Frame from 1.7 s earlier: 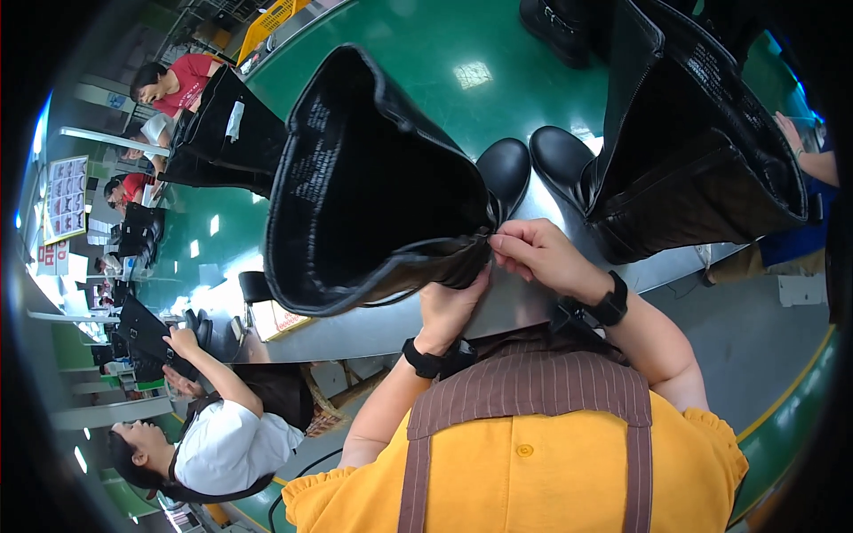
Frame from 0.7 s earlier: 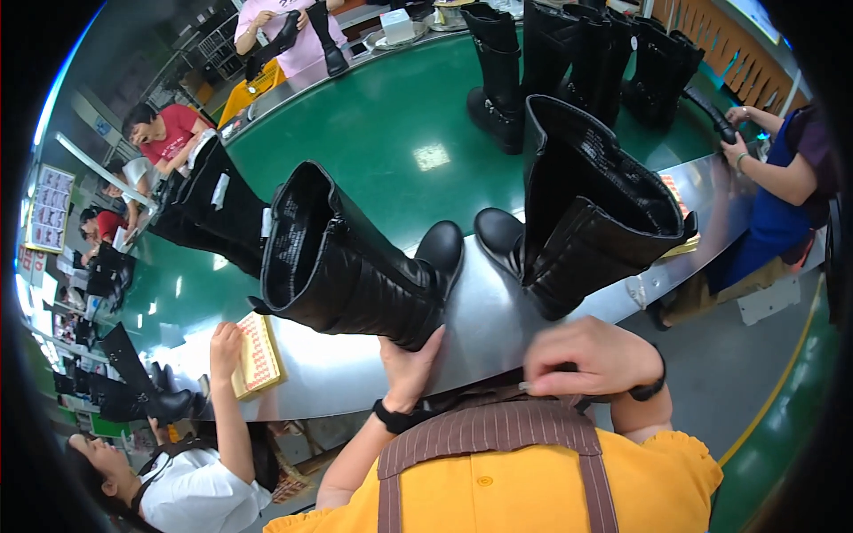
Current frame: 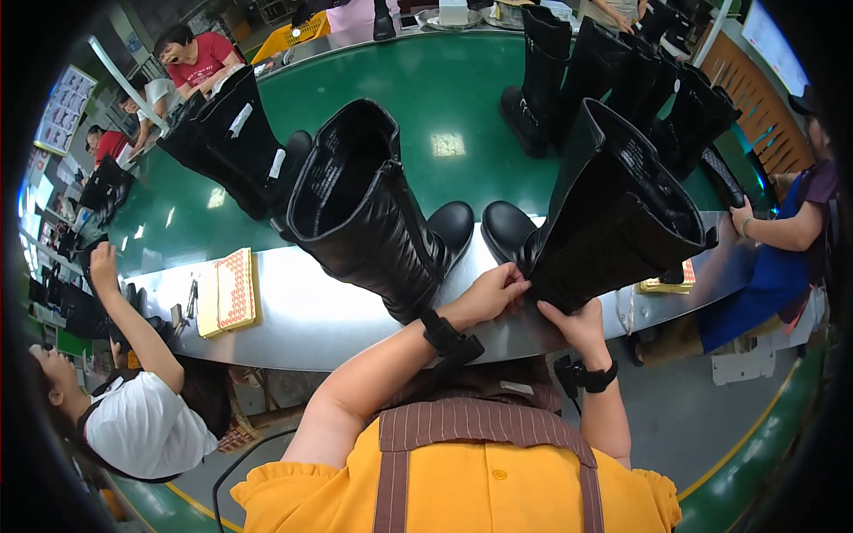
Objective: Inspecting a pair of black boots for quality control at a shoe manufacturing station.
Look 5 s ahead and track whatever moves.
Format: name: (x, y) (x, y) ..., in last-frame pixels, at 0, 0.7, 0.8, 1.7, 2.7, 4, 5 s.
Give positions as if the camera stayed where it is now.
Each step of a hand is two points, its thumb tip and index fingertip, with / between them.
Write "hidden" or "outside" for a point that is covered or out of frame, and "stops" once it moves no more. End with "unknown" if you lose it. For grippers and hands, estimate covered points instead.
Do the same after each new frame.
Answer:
tall black quilted boot (first pair, left foot): (380, 227) (380, 227) (380, 227) (383, 243) (341, 259) (423, 268) (550, 280)
tall black quilted boot (first pair, right foot): (600, 220) (606, 214) (604, 225) (568, 253) (583, 245) (522, 273) (593, 240)
left hand: (526, 284)/(520, 286) (570, 251)/(584, 258) (510, 338)/(506, 335) (425, 290)/(442, 264) (439, 297)/(450, 273) (437, 295)/(447, 265) (450, 243)/(446, 209)
right hand: (542, 304)/(549, 284) (539, 310)/(550, 279) (542, 313)/(549, 283) (539, 284)/(508, 269) (540, 294)/(533, 271) (488, 267)/(517, 221) (523, 299)/(541, 259)

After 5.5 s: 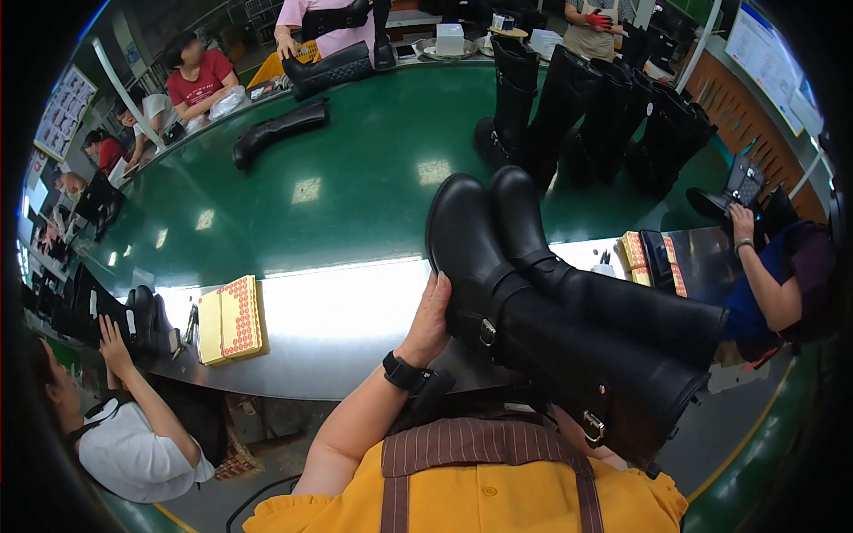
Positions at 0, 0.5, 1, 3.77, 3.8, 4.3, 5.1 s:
tall black quilted boot (first pair, left foot): (546, 333) (337, 327) (395, 404) (389, 254) stops
tall black quilted boot (first pair, right foot): (593, 293) (616, 261) (636, 251) (618, 391) (617, 391) (612, 367) (654, 254)
left hand: (436, 274)/(458, 258) (403, 260)/(448, 289) (379, 331)/(430, 346) (576, 298)/(553, 257) (574, 298)/(552, 257) (537, 263)/(525, 243) (536, 233)/(508, 214)
right hand: (536, 334)/(547, 300) (566, 329)/(575, 317) (506, 277)/(502, 273) (594, 230)/(590, 217) (587, 229)/(584, 219) (619, 287)/(616, 227) (656, 330)/(690, 307)

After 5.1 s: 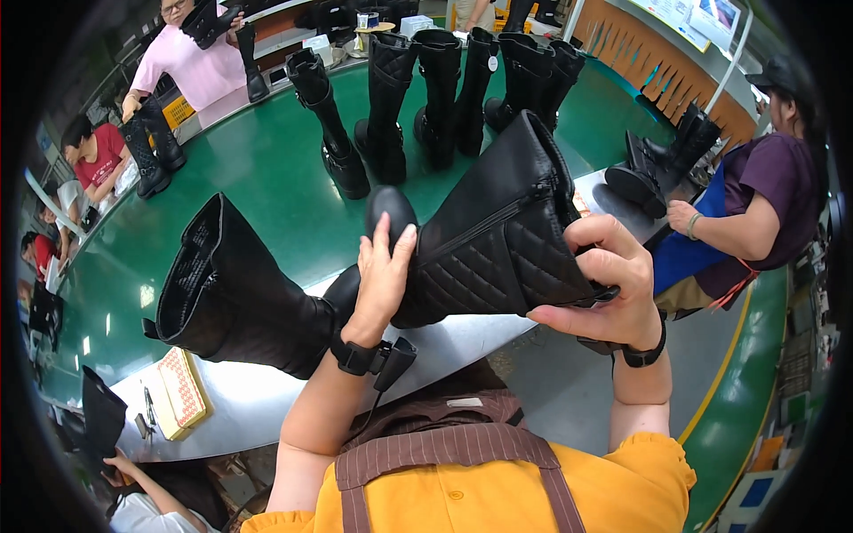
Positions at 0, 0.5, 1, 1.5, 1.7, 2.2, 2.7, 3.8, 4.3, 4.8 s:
tall black quilted boot (first pair, left foot): (247, 300) (247, 300) (247, 300) (247, 300) (247, 300) (251, 302) (256, 302) (273, 332) (281, 330) (326, 345)
tall black quilted boot (first pair, right foot): (486, 240) (511, 212) (513, 218) (502, 203) (491, 256) (501, 255) (506, 259) (452, 279) (447, 280) (453, 297)
left hand: (403, 233)/(378, 220) (513, 274)/(515, 230) (508, 281)/(507, 238) (497, 347)/(518, 291) (75, 437)/(61, 396) (178, 252)/(187, 208) (151, 321)/(174, 258) (309, 363)/(323, 333) (308, 368)/(333, 342) (353, 351)/(326, 308)
right hand: (538, 315)/(574, 279) (542, 149)/(563, 172) (521, 140)/(502, 169) (545, 152)/(532, 141) (550, 155)/(531, 149) (572, 157)/(556, 146) (583, 236)/(564, 191) (450, 332)/(413, 328) (442, 338)/(402, 333) (396, 323)/(389, 294)

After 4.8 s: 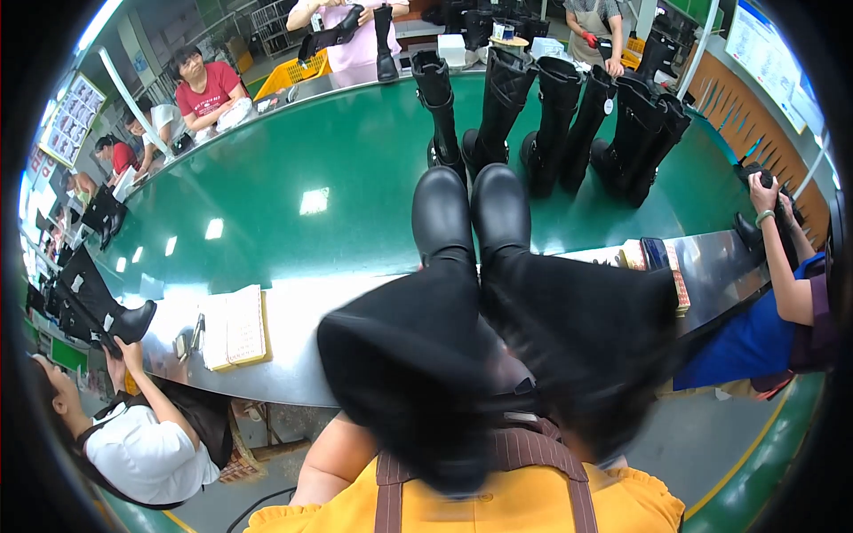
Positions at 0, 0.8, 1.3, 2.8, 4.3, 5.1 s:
tall black quilted boot (first pair, left foot): (420, 326) (447, 215) (424, 226) (441, 244) (421, 256) (363, 72)
tall black quilted boot (first pair, right foot): (560, 313) (545, 221) (511, 235) (529, 248) (351, 256) (337, 70)
left hand: (458, 338)/(442, 291) (396, 289)/(443, 279) (382, 298)/(420, 280) (425, 319)/(457, 298) (438, 318)/(413, 301) (379, 109)/(357, 101)
right hand: (503, 323)/(501, 296) (552, 290)/(511, 281) (561, 298)/(526, 286) (509, 350)/(552, 281) (462, 393)/(453, 339) (541, 363)/(542, 368)

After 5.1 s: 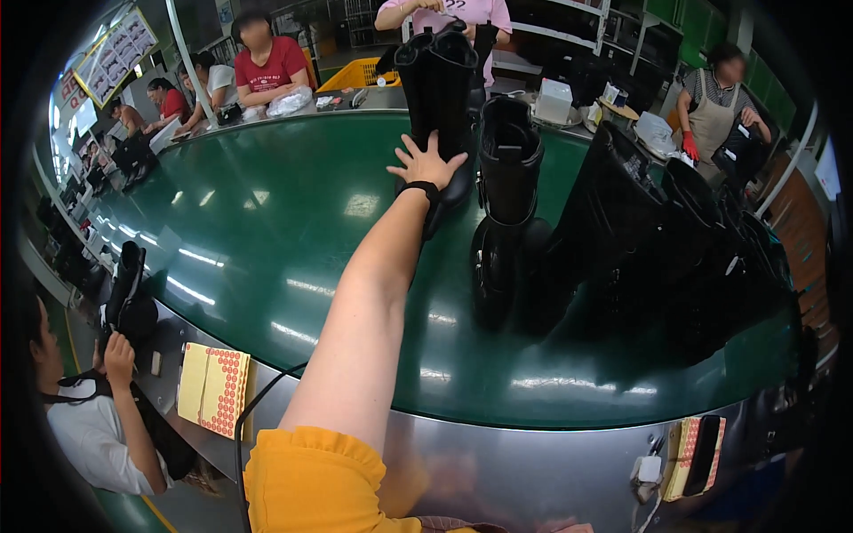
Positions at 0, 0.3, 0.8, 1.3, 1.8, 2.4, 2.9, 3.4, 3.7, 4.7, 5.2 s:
tall black quilted boot (first pair, left foot): (456, 107) (456, 154) stops
tall black quilted boot (first pair, right foot): (418, 93) (410, 139) stops
tall black quilted boot (second pair, left foot): (504, 207) (504, 207) (504, 207) (516, 196) (575, 385) (468, 495) outside outside outside (423, 527) (394, 505)
tall black quilted boot (second pair, right foot): (593, 227) (593, 227) (593, 227) (577, 193) (632, 400) (660, 505) outside stops
left hand: (459, 156)/(434, 136) (462, 193)/(444, 166) (439, 312)/(453, 292) (576, 244)/(529, 216) (582, 425)/(559, 409) (470, 521)/(484, 521) unknown
right hand: outside outside (547, 532)/outside (546, 529)/outside (513, 522)/(611, 463) (612, 513)/(609, 506) outside outside outside (532, 463)/(508, 464) (515, 438)/(521, 461)

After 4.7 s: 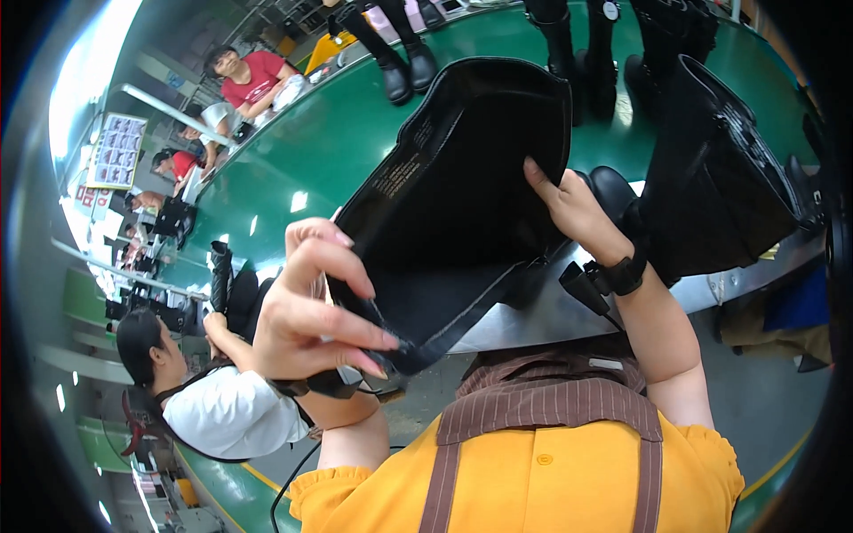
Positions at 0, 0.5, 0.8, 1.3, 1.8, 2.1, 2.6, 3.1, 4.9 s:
tall black quilted boot (second pair, left foot): (460, 207) (435, 194) (437, 192) (436, 206) (441, 204) (432, 210) (455, 178) (455, 190) (453, 227)
tall black quilted boot (second pair, right foot): (713, 187) (713, 187) (713, 187) (713, 187) (713, 187) (713, 187) (713, 187) (713, 187) (654, 211)
left hand: (375, 384)/(378, 347) (353, 350)/(355, 308) (356, 243)/(326, 248) (514, 299)/(496, 269) (513, 292)/(501, 275) (513, 294)/(498, 276) (432, 215)/(387, 154) (513, 280)/(446, 224) (497, 265)/(534, 243)
right hand: (526, 158)/(537, 200) (507, 148)/(545, 195) (504, 177)/(502, 194) (524, 279)/(532, 277) (514, 236)/(524, 271) (488, 210)/(500, 258) (491, 206)/(505, 244) (508, 193)/(516, 235) (635, 243)/(603, 228)

